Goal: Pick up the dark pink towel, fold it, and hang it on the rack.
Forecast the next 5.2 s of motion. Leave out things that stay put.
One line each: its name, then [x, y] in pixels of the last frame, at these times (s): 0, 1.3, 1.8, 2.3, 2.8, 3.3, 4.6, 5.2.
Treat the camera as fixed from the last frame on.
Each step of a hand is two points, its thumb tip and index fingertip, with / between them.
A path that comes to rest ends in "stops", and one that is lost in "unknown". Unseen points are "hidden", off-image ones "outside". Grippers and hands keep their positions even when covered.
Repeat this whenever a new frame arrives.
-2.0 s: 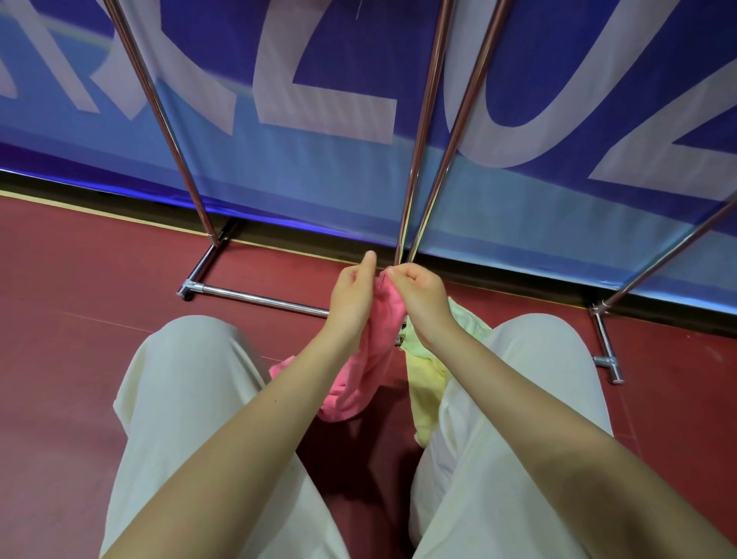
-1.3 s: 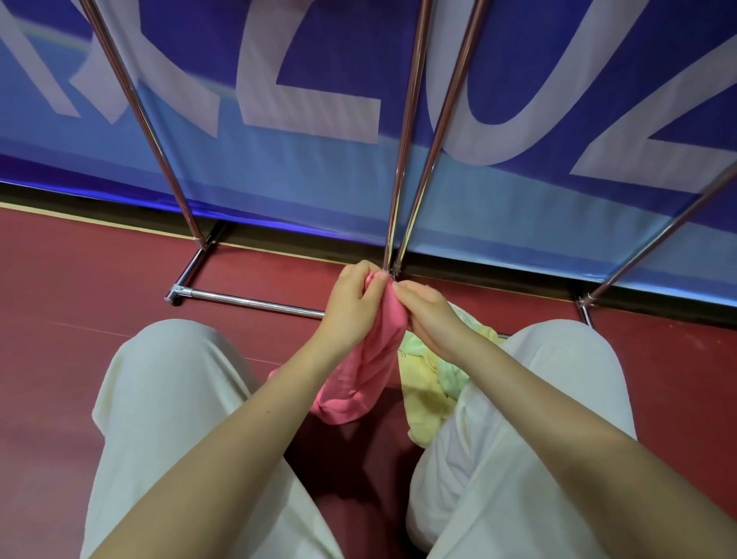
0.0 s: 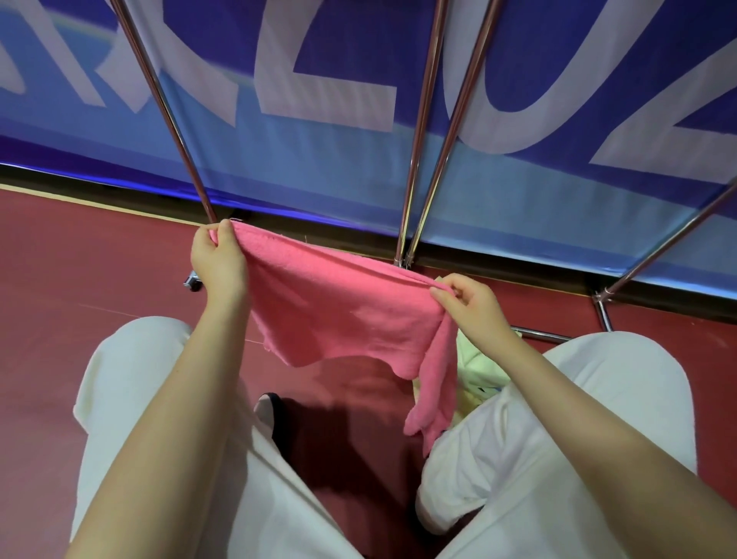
dark pink towel: [340, 305] [404, 322] [381, 321] [342, 293] [338, 289] [401, 321] [355, 302] [384, 319]
left hand: [223, 222]/[234, 234] [397, 266]/[403, 261] [362, 249]/[378, 247] [271, 205]/[283, 200] [218, 239]/[214, 243] [337, 255]/[344, 237] [286, 222]/[295, 235] [331, 239]/[336, 251]
right hand: [429, 290]/[431, 297] [415, 235]/[402, 249] [396, 266]/[386, 266] [412, 274]/[398, 277] [421, 263]/[414, 274] [402, 254]/[394, 252] [441, 283]/[423, 279] [423, 273]/[414, 263]

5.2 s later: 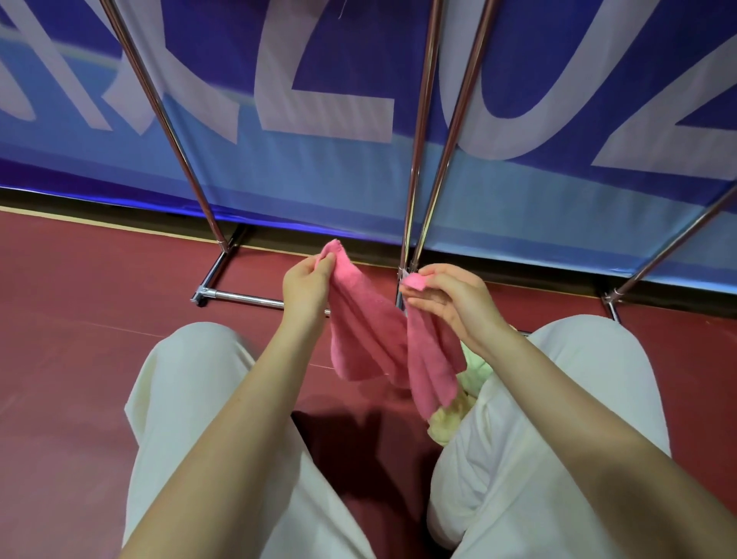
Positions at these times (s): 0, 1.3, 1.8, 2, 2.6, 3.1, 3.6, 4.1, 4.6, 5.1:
dark pink towel: [389, 332] [402, 329] [392, 306] [384, 308] [360, 322] [316, 312] [325, 311] [355, 320] [379, 327] [400, 331]
left hand: [333, 254]/[339, 264] [380, 246]/[391, 243] [382, 257]/[394, 249] [365, 259]/[382, 256] [325, 242]/[336, 237] [232, 230]/[237, 220] [240, 238]/[249, 228] [247, 257]/[256, 251] [278, 262]/[274, 264] [313, 281]/[310, 295]
right hand: [426, 284]/[417, 275] [390, 246]/[394, 249] [387, 251]/[392, 255] [377, 262]/[379, 257] [382, 308]/[388, 304] [399, 344]/[414, 349] [432, 317]/[434, 321] [446, 290]/[445, 293] [482, 276]/[480, 282] [492, 273]/[490, 279]

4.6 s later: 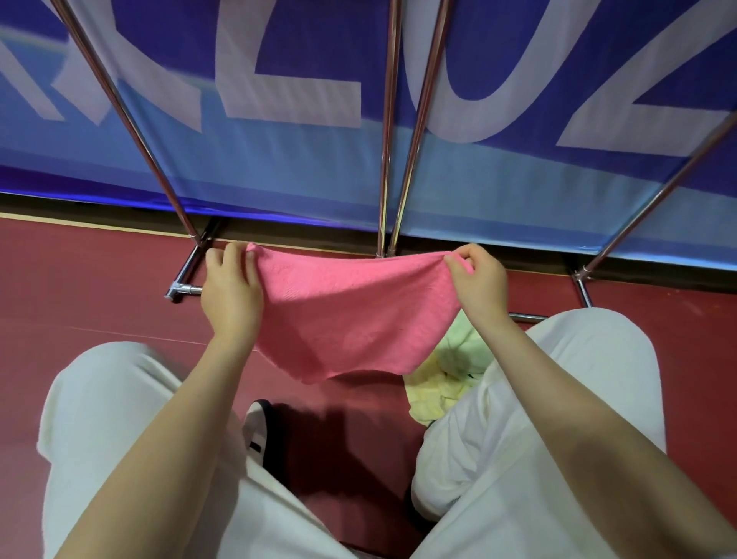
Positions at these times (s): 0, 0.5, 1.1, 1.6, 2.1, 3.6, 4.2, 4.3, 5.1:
dark pink towel: [351, 311] [373, 314] [356, 306] [355, 315] [361, 301] [368, 312] [344, 296] [349, 304] [358, 290]
left hand: [246, 251]/[243, 253] [284, 269]/[282, 283] [235, 254]/[243, 257] [258, 258]/[264, 267] [332, 260]/[347, 258] [354, 235]/[370, 238] [316, 231]/[325, 245] [332, 237]/[340, 243] [298, 237]/[312, 251]
right hand: [450, 256]/[449, 262] [459, 253]/[458, 259] [456, 272]/[449, 275] [441, 260]/[436, 256] [374, 245]/[365, 232] [367, 239]/[368, 242] [380, 272]/[384, 262] [385, 277]/[386, 260] [401, 246]/[402, 247]

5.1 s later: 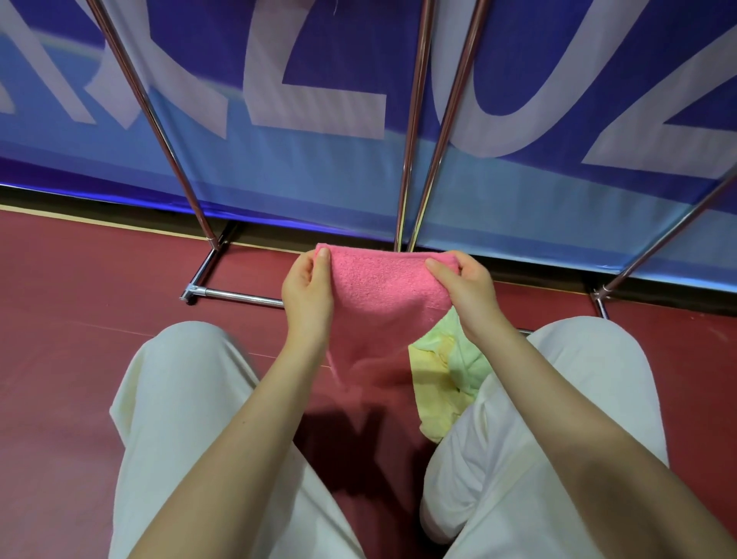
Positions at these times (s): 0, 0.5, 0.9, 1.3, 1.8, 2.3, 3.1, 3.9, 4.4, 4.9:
dark pink towel: [380, 305] [383, 333] [369, 290] [374, 299] [383, 321] [351, 301] [321, 301] [565, 10] outside outside
left hand: [322, 249]/[337, 264] [338, 257]/[356, 260] [350, 250]/[369, 252] [353, 246]/[366, 246] [382, 250]/[389, 255] [338, 251]/[351, 249] [244, 246]/[249, 246] [401, 31]/[412, 23] outside outside
right hand: [425, 262]/[426, 263] [410, 258]/[415, 272] [381, 257]/[364, 256] [365, 254]/[382, 236] [391, 253]/[390, 256] [359, 308]/[364, 291] [358, 298]/[353, 303] outside outside outside

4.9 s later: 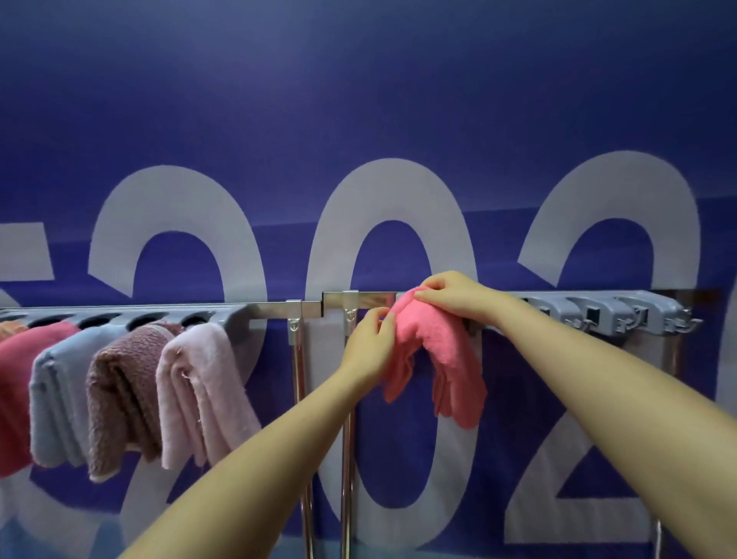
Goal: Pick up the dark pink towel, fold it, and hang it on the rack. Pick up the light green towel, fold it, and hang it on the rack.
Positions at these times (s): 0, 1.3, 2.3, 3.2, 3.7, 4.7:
dark pink towel: [438, 343] [428, 385] hidden hidden [410, 437] hidden
left hand: [393, 309]/[394, 310] [387, 404]/[409, 413] outside outside outside outside
right hand: [415, 290]/[415, 302] [482, 434]/[464, 436] outside outside outside outside

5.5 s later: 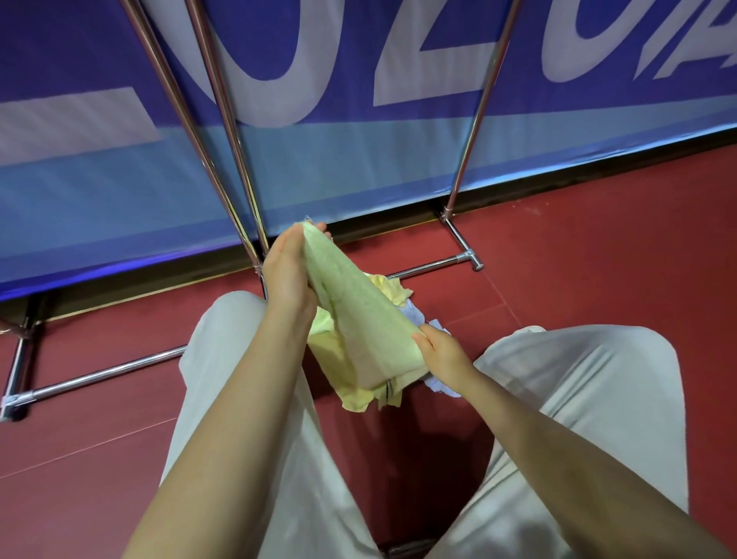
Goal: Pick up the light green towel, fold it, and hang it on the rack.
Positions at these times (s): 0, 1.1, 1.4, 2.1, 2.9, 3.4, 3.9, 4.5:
light green striped towel: [363, 317] [376, 370] [364, 361] [326, 342] [319, 344] [351, 357] [348, 348] [361, 336]
left hand: [303, 231]/[315, 225] [371, 315]/[373, 323] [358, 304]/[355, 312] [261, 263]/[267, 267] [211, 283]/[215, 281] [321, 284]/[326, 286] [324, 274]/[333, 265] [334, 297]/[318, 306]
right hand: [414, 330]/[418, 350] [384, 304]/[381, 307] [384, 314]/[383, 318] [372, 337]/[398, 352] [389, 312]/[391, 316] [360, 323]/[358, 308] [361, 299]/[383, 321] [407, 279]/[403, 296]

